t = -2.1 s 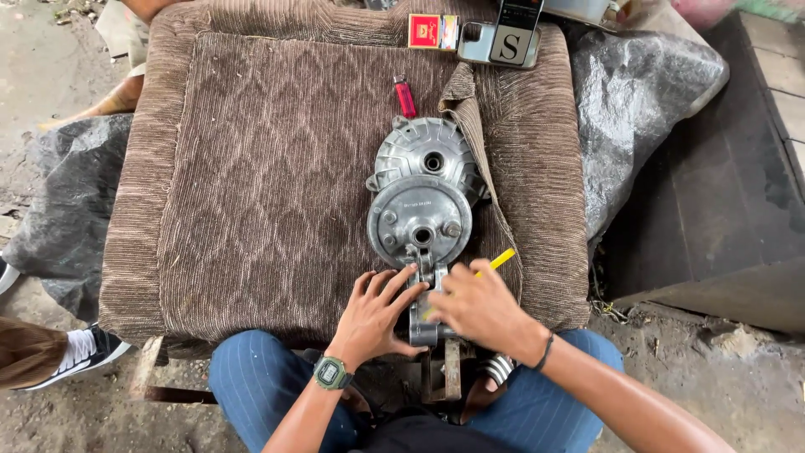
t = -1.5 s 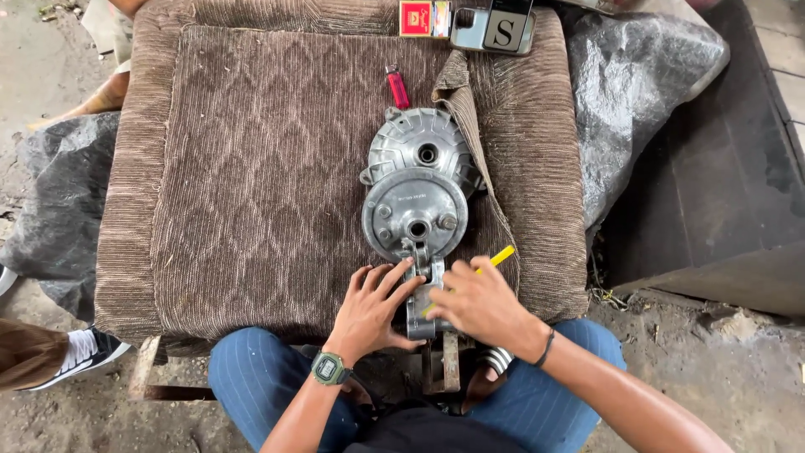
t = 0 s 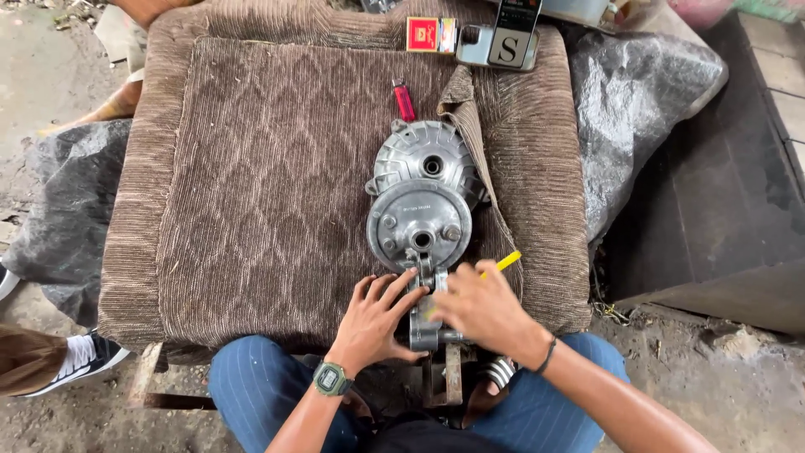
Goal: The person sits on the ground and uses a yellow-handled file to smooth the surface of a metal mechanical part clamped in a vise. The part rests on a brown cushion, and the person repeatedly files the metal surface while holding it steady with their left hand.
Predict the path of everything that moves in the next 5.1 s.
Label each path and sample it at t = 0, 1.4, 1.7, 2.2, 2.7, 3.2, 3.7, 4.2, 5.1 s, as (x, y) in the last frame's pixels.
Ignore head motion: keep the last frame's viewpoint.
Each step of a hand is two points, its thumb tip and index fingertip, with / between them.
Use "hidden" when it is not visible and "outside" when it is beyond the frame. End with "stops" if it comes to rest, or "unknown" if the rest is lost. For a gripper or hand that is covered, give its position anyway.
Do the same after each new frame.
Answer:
right hand: (430, 314)/(445, 304) (433, 314)/(445, 303) (434, 302)/(448, 290) (431, 313)/(450, 298) (431, 314)/(447, 304) (426, 324)/(439, 310) (425, 333)/(440, 318) (427, 332)/(440, 316) (437, 302)/(453, 289)

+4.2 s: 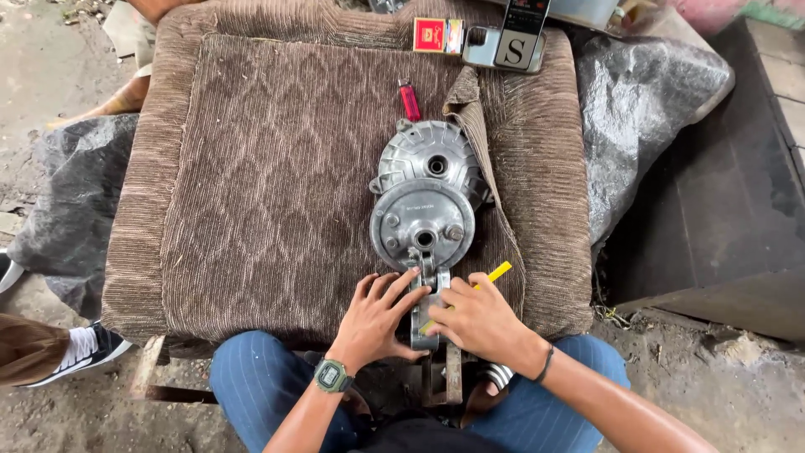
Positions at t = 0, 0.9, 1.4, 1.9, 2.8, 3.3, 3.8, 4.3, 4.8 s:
yellow-handled file: (493, 276) (514, 254) (504, 261) (504, 258) (495, 266) (497, 272) (498, 269) (496, 265) (498, 259)
left hand: (423, 354)/(427, 285) (422, 353)/(426, 284) (424, 354)/(425, 285) (424, 358)/(417, 278) (428, 360)/(407, 272) stops
right hand: (427, 329)/(440, 314) (438, 300)/(454, 287) (433, 315)/(447, 299) (430, 310)/(451, 298) (421, 329)/(445, 310) (421, 331)/(443, 314) (422, 328)/(445, 311) (419, 326)/(443, 309) (421, 317)/(446, 301)

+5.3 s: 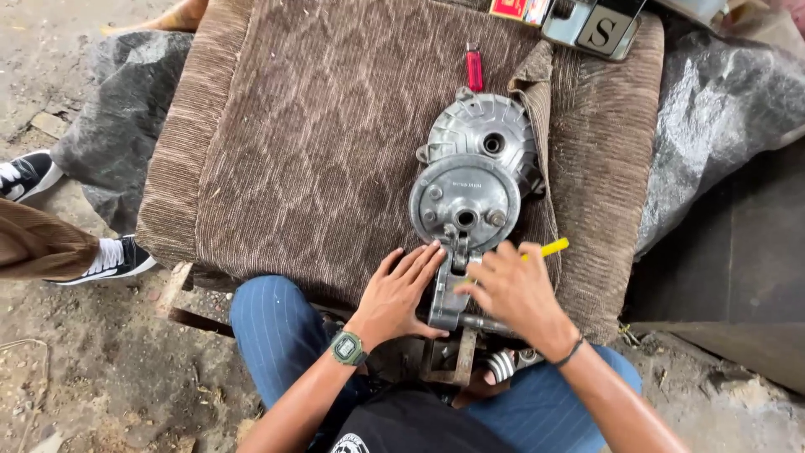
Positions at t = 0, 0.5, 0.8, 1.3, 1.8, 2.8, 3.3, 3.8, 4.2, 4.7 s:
yellow-handled file: (546, 250) (551, 247) (539, 254) (538, 256) (548, 249) (553, 244) (549, 242) (547, 244) (527, 262) (524, 260)
right hand: (455, 286)/(480, 279) (459, 285)/(484, 275) (451, 297)/(475, 288) (450, 300)/(473, 289) (456, 291)/(482, 281) (461, 281)/(485, 271) (458, 283)/(482, 273) (458, 284)/(480, 275) (445, 313)/(468, 299) (447, 308)/(460, 296)

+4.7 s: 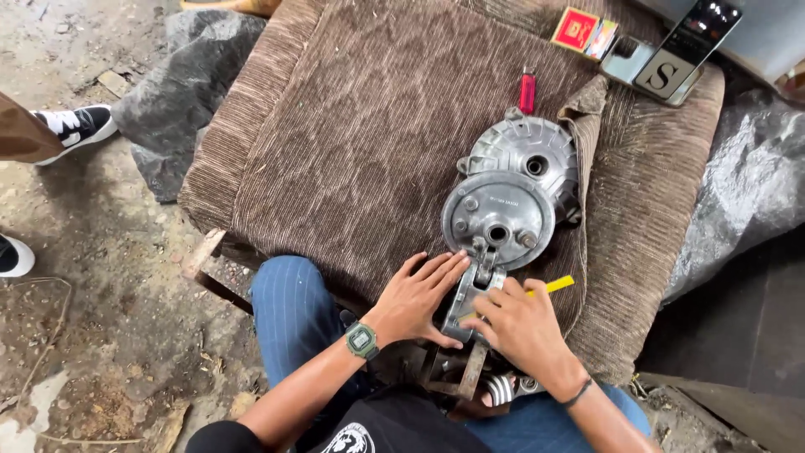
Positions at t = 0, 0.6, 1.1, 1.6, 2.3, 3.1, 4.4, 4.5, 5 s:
yellow-handled file: (551, 286) (575, 275) (573, 277) (568, 279) (553, 292) (550, 283) (548, 285) (581, 272) (576, 272)
right hand: (464, 318)/(479, 309) (476, 301)/(501, 296) (476, 304)/(497, 300) (470, 312)/(495, 303) (463, 317)/(490, 310) (457, 317)/(484, 312) (463, 317)/(485, 307) (483, 295)/(505, 290) (480, 301)/(505, 292)

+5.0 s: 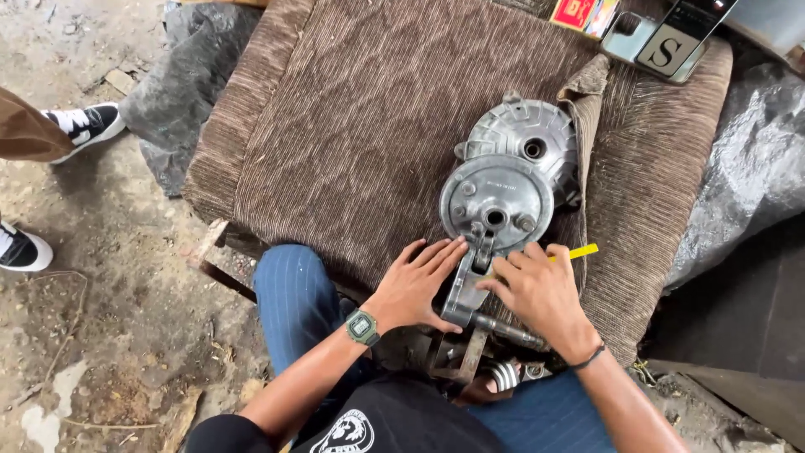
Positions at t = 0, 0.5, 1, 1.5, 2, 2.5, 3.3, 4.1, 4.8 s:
yellow-handled file: (575, 253) (582, 251) (572, 257) (560, 257) (558, 258) (550, 261) (563, 250) (561, 255) (560, 247)
right hand: (479, 285)/(504, 276) (479, 279)/(507, 273) (473, 288)/(499, 281) (465, 293)/(489, 284) (464, 299)/(485, 287) (458, 303)/(482, 291) (465, 287)/(490, 278) (464, 293)/(489, 282) (468, 287)/(490, 277)

